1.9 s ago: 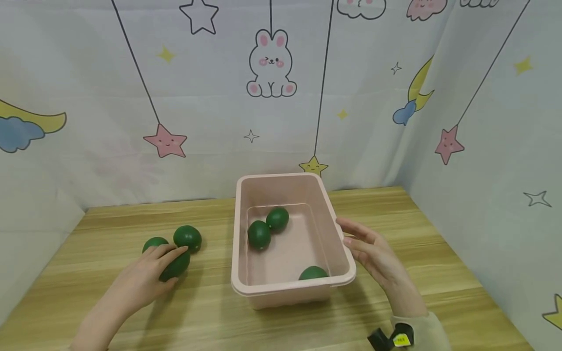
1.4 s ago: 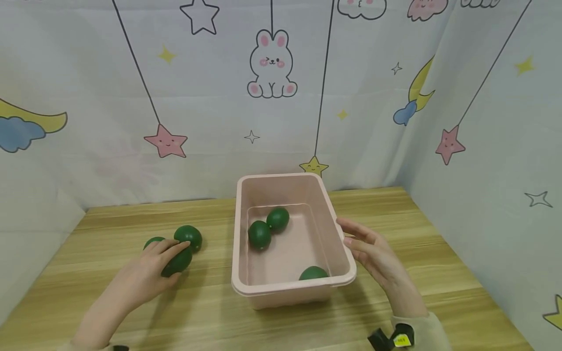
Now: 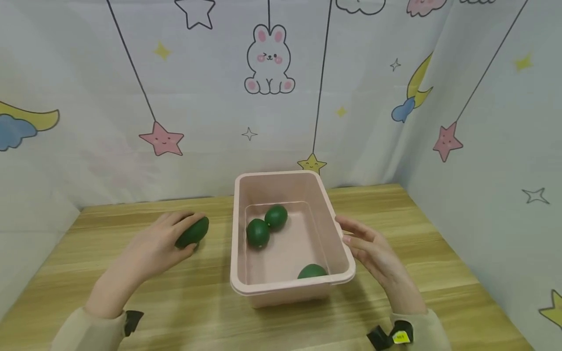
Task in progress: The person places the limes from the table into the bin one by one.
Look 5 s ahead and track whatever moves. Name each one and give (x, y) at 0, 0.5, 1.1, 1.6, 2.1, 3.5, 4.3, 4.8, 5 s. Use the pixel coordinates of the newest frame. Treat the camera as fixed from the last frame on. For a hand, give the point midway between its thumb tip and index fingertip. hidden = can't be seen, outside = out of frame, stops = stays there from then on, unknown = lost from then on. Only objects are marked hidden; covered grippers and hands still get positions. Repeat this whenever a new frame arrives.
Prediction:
green lime: (192, 232) (196, 222) (210, 210) (225, 206) (239, 204) (277, 210) (287, 224) (289, 234) (290, 234)
left hand: (198, 229) (200, 219) (214, 209) (229, 205) (243, 203) (279, 210) (289, 226) (289, 237) (289, 238)

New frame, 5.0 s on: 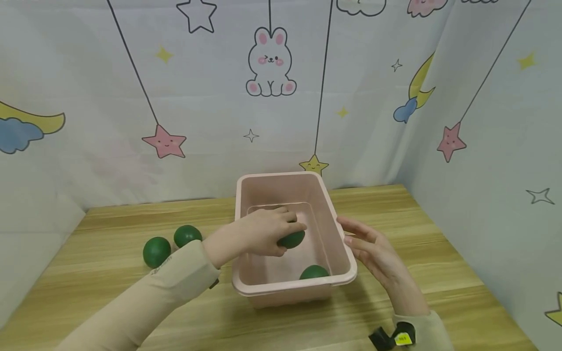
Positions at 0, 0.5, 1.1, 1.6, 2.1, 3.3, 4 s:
green lime: (291, 235) (280, 245) (289, 240) stops
left hand: (291, 239) (292, 235) (290, 238) (285, 232) (274, 224) (233, 215) (210, 216)

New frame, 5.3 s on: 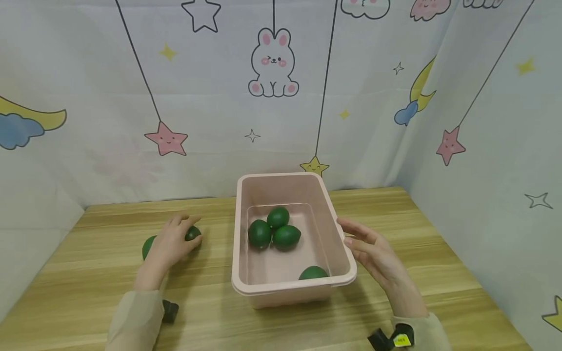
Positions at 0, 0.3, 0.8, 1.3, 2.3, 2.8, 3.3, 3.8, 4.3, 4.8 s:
green lime: (188, 237) (189, 237) (189, 236) (190, 236) (193, 233) (196, 229) (201, 226) (203, 221) (206, 214) (210, 211)
left hand: (198, 225) (199, 227) (199, 231) (199, 232) (202, 228) (205, 225) (210, 221) (212, 215) (215, 210) (219, 208)

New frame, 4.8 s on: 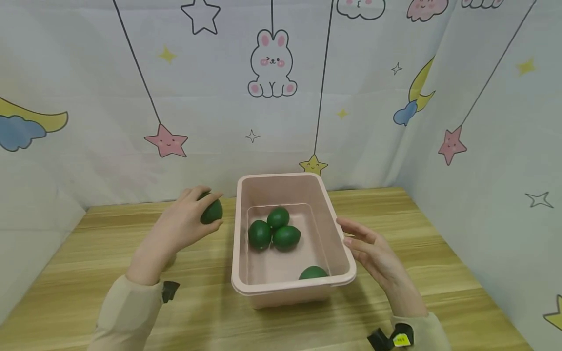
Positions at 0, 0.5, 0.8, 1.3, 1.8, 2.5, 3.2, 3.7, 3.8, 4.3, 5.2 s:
green lime: (209, 210) (215, 208) (218, 209) (228, 210) (239, 215) (257, 228) (271, 242) (274, 247) (274, 248) (275, 251) (273, 259)
left hand: (219, 207) (223, 206) (228, 208) (239, 210) (249, 216) (265, 229) (278, 245) (280, 250) (281, 251) (282, 253) (277, 248)

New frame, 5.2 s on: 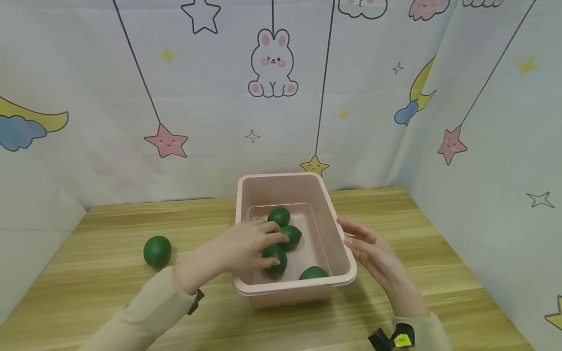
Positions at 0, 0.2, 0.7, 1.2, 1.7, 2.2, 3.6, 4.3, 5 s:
left hand: (278, 249) (276, 246) (267, 242) (253, 233) (232, 227) (210, 229) (177, 241) (174, 248) (173, 248)

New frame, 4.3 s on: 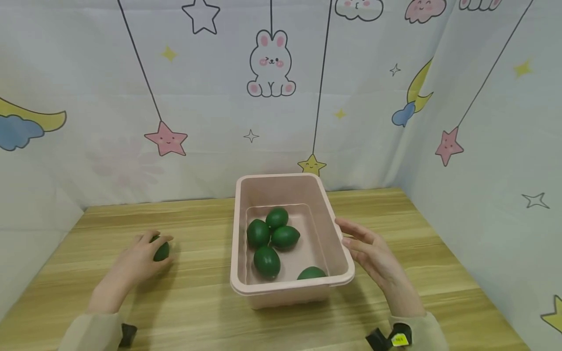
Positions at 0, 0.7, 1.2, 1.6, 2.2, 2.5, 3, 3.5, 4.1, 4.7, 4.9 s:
green lime: (156, 251) (156, 250) (160, 249) (165, 245) (173, 240) (176, 234) (188, 231) (197, 226) (212, 218) (233, 216) (243, 216)
left hand: (171, 247) (170, 247) (173, 246) (178, 243) (184, 236) (188, 231) (199, 228) (208, 225) (223, 218) (246, 219) (256, 221)

